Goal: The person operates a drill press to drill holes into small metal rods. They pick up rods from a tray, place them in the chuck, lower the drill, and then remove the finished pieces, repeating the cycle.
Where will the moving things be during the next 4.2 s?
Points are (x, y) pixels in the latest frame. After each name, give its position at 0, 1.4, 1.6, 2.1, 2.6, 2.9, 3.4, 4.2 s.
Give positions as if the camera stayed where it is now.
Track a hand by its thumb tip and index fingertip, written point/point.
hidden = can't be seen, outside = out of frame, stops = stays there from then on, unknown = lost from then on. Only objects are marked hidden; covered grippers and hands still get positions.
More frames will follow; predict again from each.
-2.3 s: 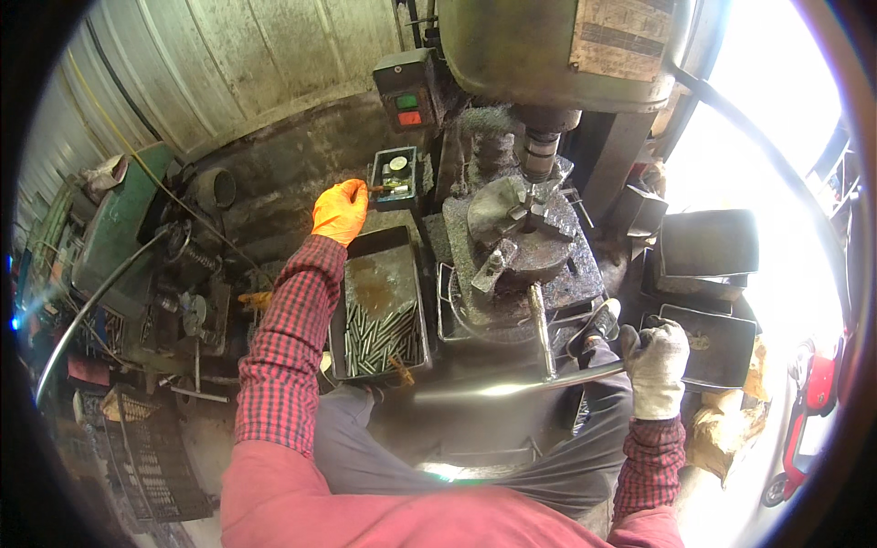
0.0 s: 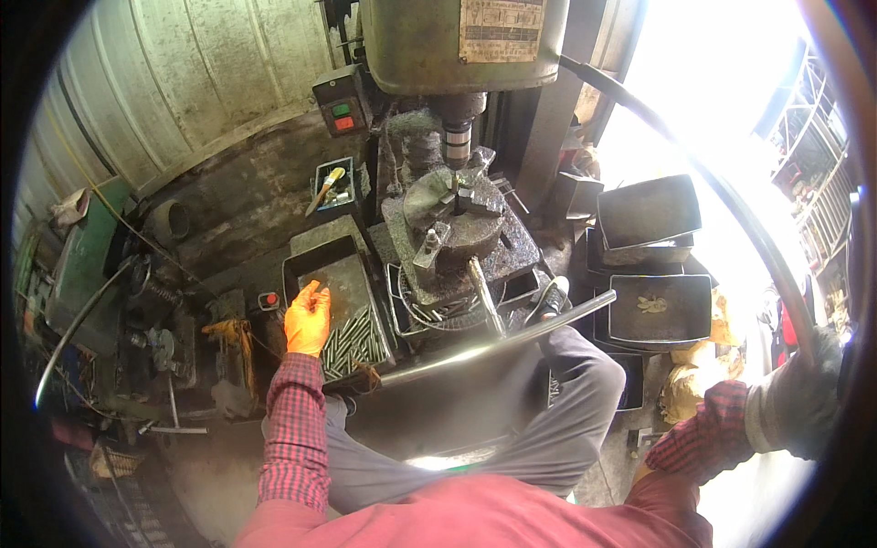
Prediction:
long drill press feed lever: (730, 203) (696, 212) (695, 213) (683, 212) (677, 214) (672, 215) (667, 213) (697, 215)
left hand: (325, 291)/(315, 282) (351, 305)/(334, 283) unknown
right hand: (829, 326)/(830, 350) (781, 379)/(788, 408) (777, 393)/(784, 420) (772, 393)/(771, 413) (773, 398)/(753, 418) (766, 394)/(745, 417) (763, 385)/(749, 406) (792, 375)/(775, 401)

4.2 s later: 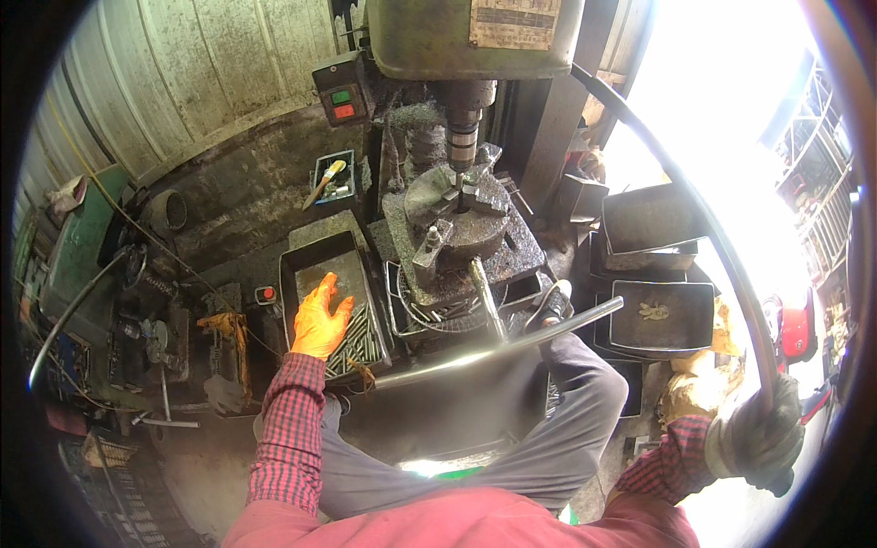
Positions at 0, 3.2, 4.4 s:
long drill press feed lever: (710, 222) (773, 186) (773, 186)
air blow gun with yellow hose: (363, 374) (363, 374) (509, 325)
left hand: (349, 302)/(329, 276) (280, 310)/(270, 298) (434, 375)/(444, 342)
right hand: (798, 391)/(781, 417) (647, 287)/(648, 271) (492, 353)/(492, 329)

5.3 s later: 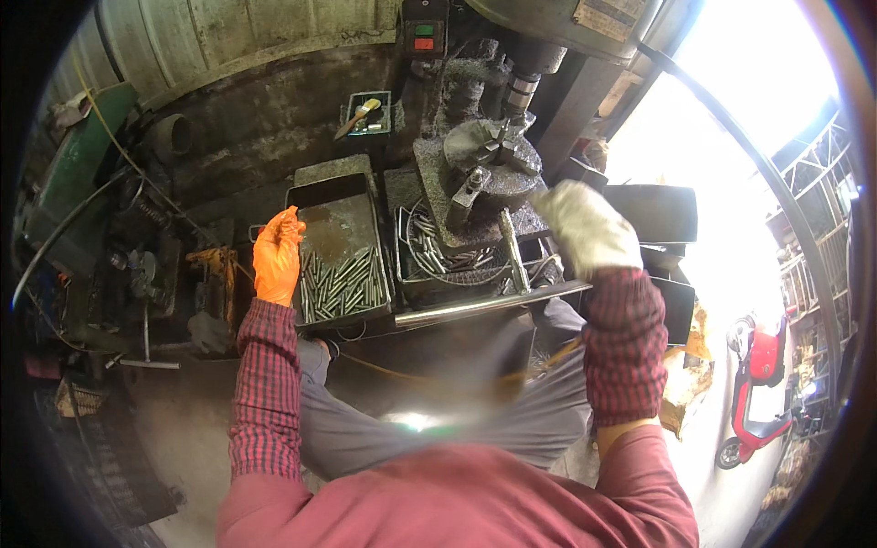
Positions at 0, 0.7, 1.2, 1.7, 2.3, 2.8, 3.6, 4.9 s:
steel T-handle chuck wrench: (522, 297) (522, 297) (522, 297) (528, 297) (532, 299) (549, 257) (519, 297) (530, 293)
air blow gun with yellow hose: (544, 203) (476, 319) (376, 308) stops
small metal rod: (500, 140) (500, 140) (500, 140) (500, 140) (500, 140) (491, 136) (461, 126) (348, 215)
left hand: (291, 222)/(296, 213) (260, 222)/(262, 212) (305, 211)/(306, 204) (457, 323)/(460, 271) (479, 318)/(477, 279) (487, 144)/(476, 137) (450, 122)/(447, 118) (331, 209)/(340, 202)
right hand: (546, 218)/(538, 208) (453, 341)/(449, 304) (377, 308)/(387, 281) (650, 281)/(618, 259) (635, 219)/(590, 235) (484, 317)/(514, 247) (495, 350)/(491, 325) (516, 356)/(520, 315)

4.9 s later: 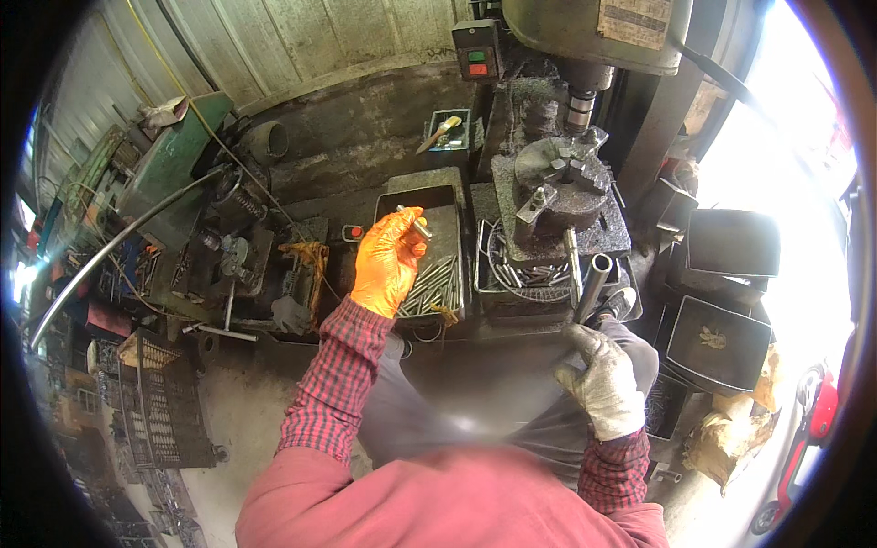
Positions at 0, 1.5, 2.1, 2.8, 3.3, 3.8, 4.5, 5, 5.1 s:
steel T-handle chuck wrench: (581, 312) (583, 313) (583, 313) (584, 311) (575, 300) (581, 303) (593, 297) (579, 316) (577, 318)
small metal rod: hidden hidden hidden (521, 152) (563, 151) (567, 153) (568, 153) (567, 165) (567, 165)
left hand: (404, 217)/(413, 211) (488, 294)/(492, 285) (427, 278)/(428, 279) (513, 157)/(516, 149) (565, 157)/(563, 154) (565, 165)/(562, 161) (566, 164)/(562, 160) (486, 140)/(473, 119) (434, 136)/(418, 117)
right hand: (562, 373)/(571, 333) (541, 387)/(540, 353) (525, 385)/(531, 357) (532, 393)/(540, 359) (568, 376)/(587, 343) (519, 344)/(522, 289) (577, 352)/(616, 271) (637, 273)/(651, 286) (639, 275)/(650, 294)

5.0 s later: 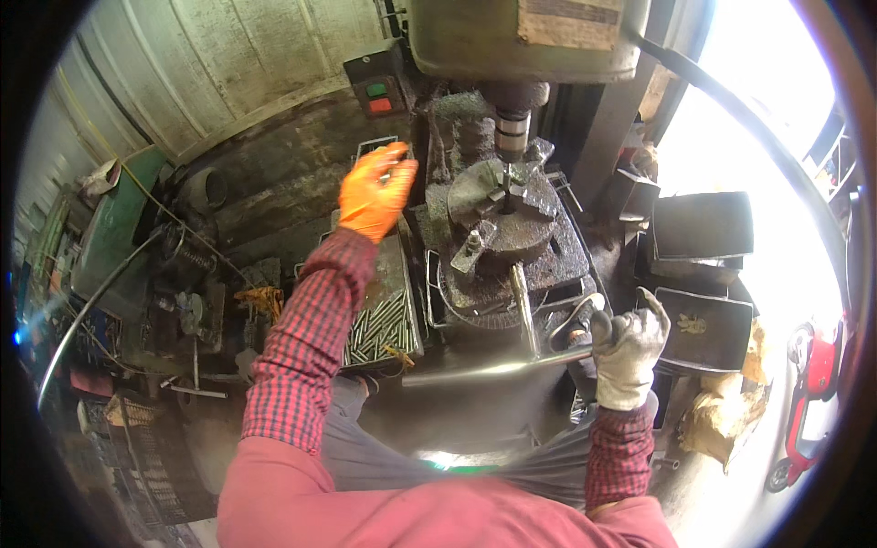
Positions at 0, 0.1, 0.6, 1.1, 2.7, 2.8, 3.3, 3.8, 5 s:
small wooden-handled brush: (365, 169) (365, 169) (362, 173) (352, 192) (362, 167) stops
long drill press feed lever: (792, 167) (792, 167) (792, 167) (792, 167) (828, 249) (826, 263) (790, 260) (775, 253) (755, 261)
left hand: (414, 173)/(399, 150) (360, 174)/(342, 154) (345, 176)/(342, 168) (331, 194)/(330, 191) (337, 274)/(325, 258) (352, 281)/(341, 266) (388, 291)/(374, 265) (394, 300)/(379, 271) (391, 303)/(380, 271)

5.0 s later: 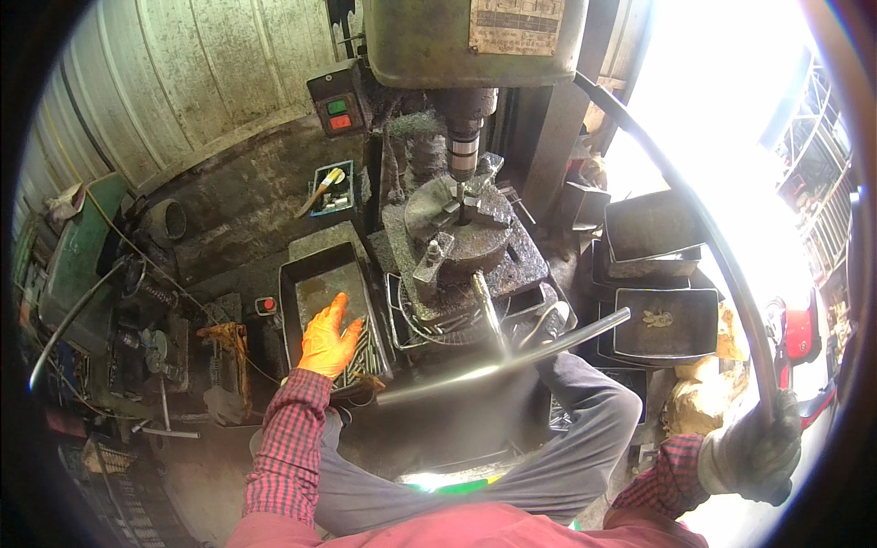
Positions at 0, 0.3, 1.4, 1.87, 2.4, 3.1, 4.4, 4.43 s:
long drill press feed lever: (707, 223) (700, 224) (708, 221) (712, 214) (724, 211) (737, 201) (780, 205) (780, 205)
left hand: (356, 326)/(342, 295) (355, 326)/(342, 296) (356, 323)/(341, 292) (357, 322)/(339, 292) (357, 321)/(340, 291) (357, 321)/(340, 290) (385, 344)/(369, 310) (402, 361)/(390, 324)
right hand: (790, 391)/(786, 413) (789, 393)/(773, 421) (795, 380)/(783, 405) (801, 382)/(800, 396) (825, 368)/(808, 398) (831, 347)/(833, 368) (733, 309)/(723, 296) (705, 302)/(692, 292)

